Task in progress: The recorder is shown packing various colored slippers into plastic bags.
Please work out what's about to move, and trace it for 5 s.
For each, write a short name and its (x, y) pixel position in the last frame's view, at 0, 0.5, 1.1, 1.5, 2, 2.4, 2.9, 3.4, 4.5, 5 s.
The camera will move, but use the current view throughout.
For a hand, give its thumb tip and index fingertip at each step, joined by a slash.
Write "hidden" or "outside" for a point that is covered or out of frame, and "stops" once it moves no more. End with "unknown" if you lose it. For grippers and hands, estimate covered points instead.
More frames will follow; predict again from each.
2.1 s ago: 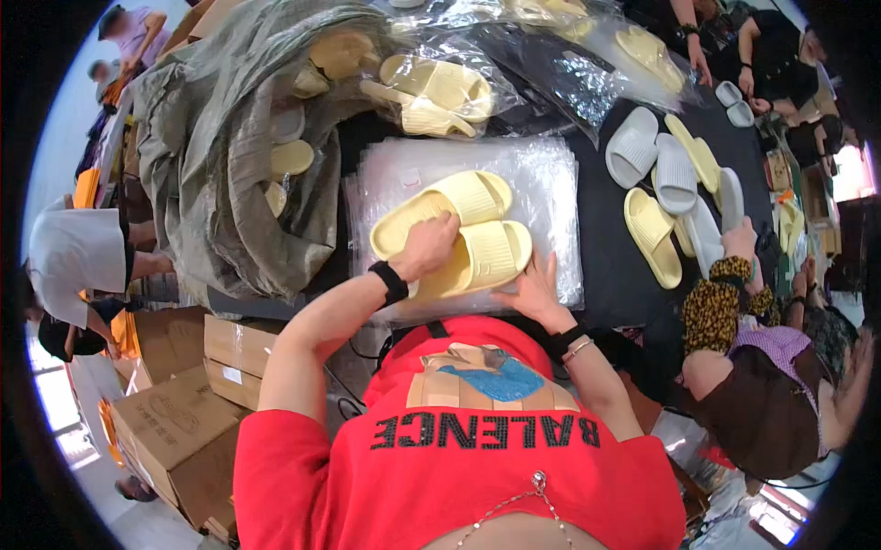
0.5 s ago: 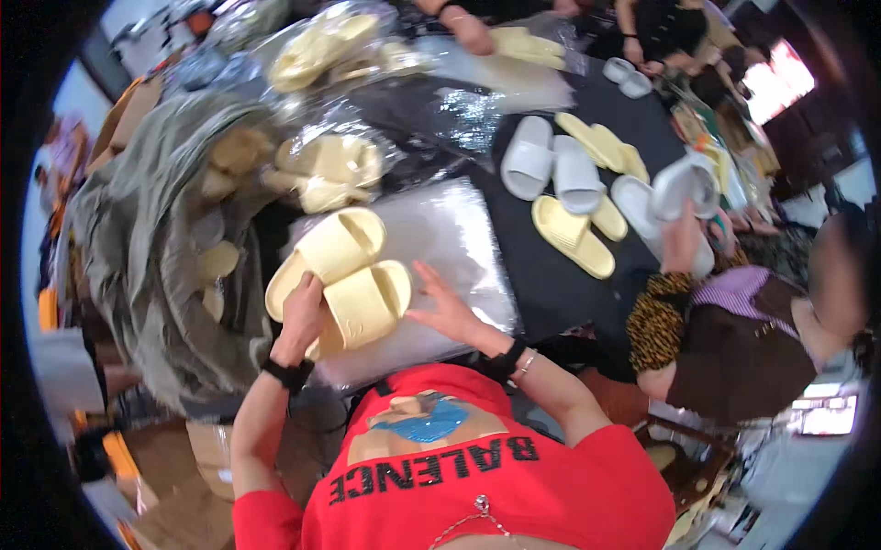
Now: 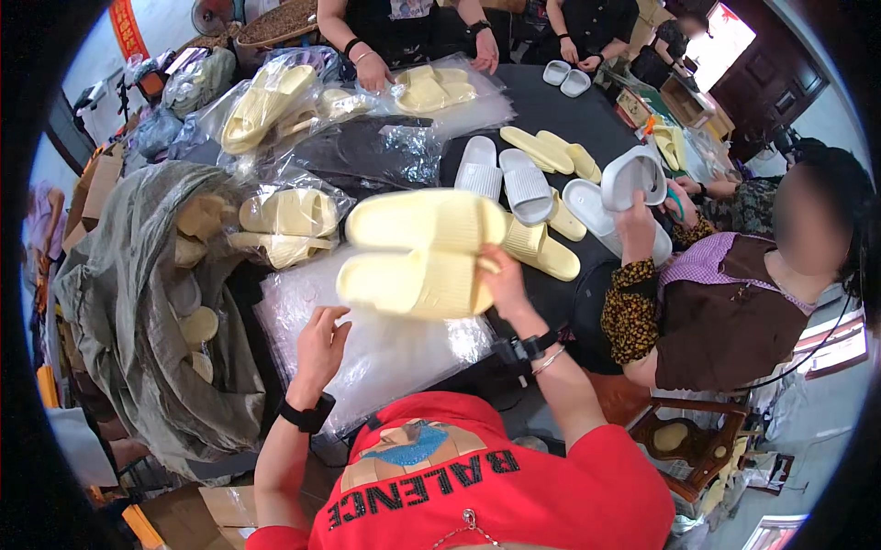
pair of yellow slippers: (421, 253) (504, 163) stops
pair of yellow slippers: (285, 227) (285, 227) (285, 227) (285, 225) (262, 222) (362, 302) (366, 299) (371, 304) (369, 303) (270, 326)
clear plastic bag: (292, 220) (292, 220) (292, 220) (288, 220) (272, 215) (360, 286) (364, 288) (369, 295) (373, 311) (373, 317)
left hand: (346, 328)/(344, 315) (332, 357)/(330, 349) (282, 298)/(272, 279) (322, 250)/(328, 224) (284, 240)/(299, 202) (271, 287)/(274, 266) (307, 317)/(312, 309) (322, 319)/(318, 306) (375, 313)/(374, 293) (260, 335)/(257, 321)
right hand: (474, 269)/(476, 249) (447, 286)/(460, 243) (420, 346)/(415, 308) (418, 353)/(415, 317) (418, 351)/(419, 319) (440, 306)/(456, 290) (438, 289)/(447, 271) (438, 289)/(441, 283) (443, 291)/(444, 285) (467, 284)/(469, 286)

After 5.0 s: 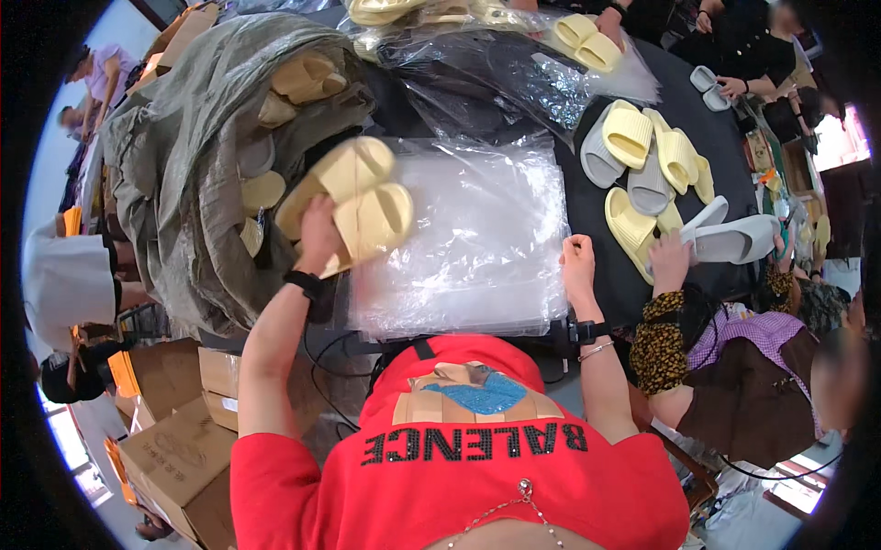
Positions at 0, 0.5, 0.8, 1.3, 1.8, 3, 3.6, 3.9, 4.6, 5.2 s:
pair of yellow slippers: (347, 206) (320, 105) (476, 239) (405, 229) (406, 231) (434, 260) (390, 230) (452, 257) (691, 127) (682, 153)
left hand: (333, 212)/(335, 197) (292, 110)/(289, 83) (472, 230)/(471, 218) (399, 231)/(399, 219) (401, 233)/(401, 224) (424, 262)/(428, 249) (376, 242)/(378, 223) (427, 274)/(444, 260) (412, 284)/(416, 267) (295, 238)/(280, 214)
right hand: (567, 241)/(568, 244) (555, 263)/(557, 260) (538, 280)/(539, 277) (532, 253)/(533, 241) (534, 222)/(547, 198) (472, 317)/(475, 277) (478, 279)/(489, 231) (492, 272)/(492, 238) (679, 170)/(697, 175) (544, 249)/(548, 231)

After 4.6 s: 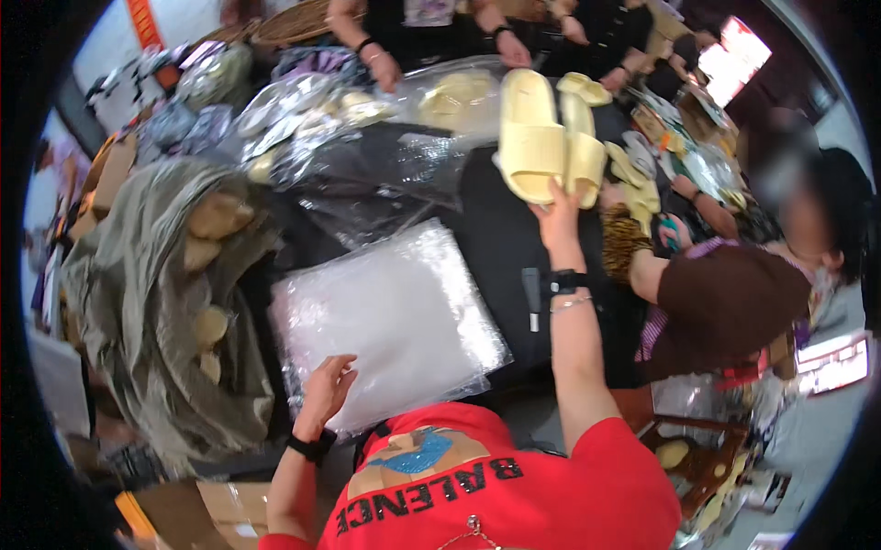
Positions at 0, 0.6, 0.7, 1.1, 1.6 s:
pair of yellow slippers: (551, 140) (551, 168) stops
left hand: (354, 374)/(353, 359) (246, 360)/(227, 341) (203, 364)/(180, 349) (231, 317)/(231, 314) (290, 354)/(282, 354)
right hand: (551, 186)/(575, 179) (462, 305)/(461, 288) (459, 316)/(457, 299) (457, 318)/(456, 294) (472, 305)/(485, 291)

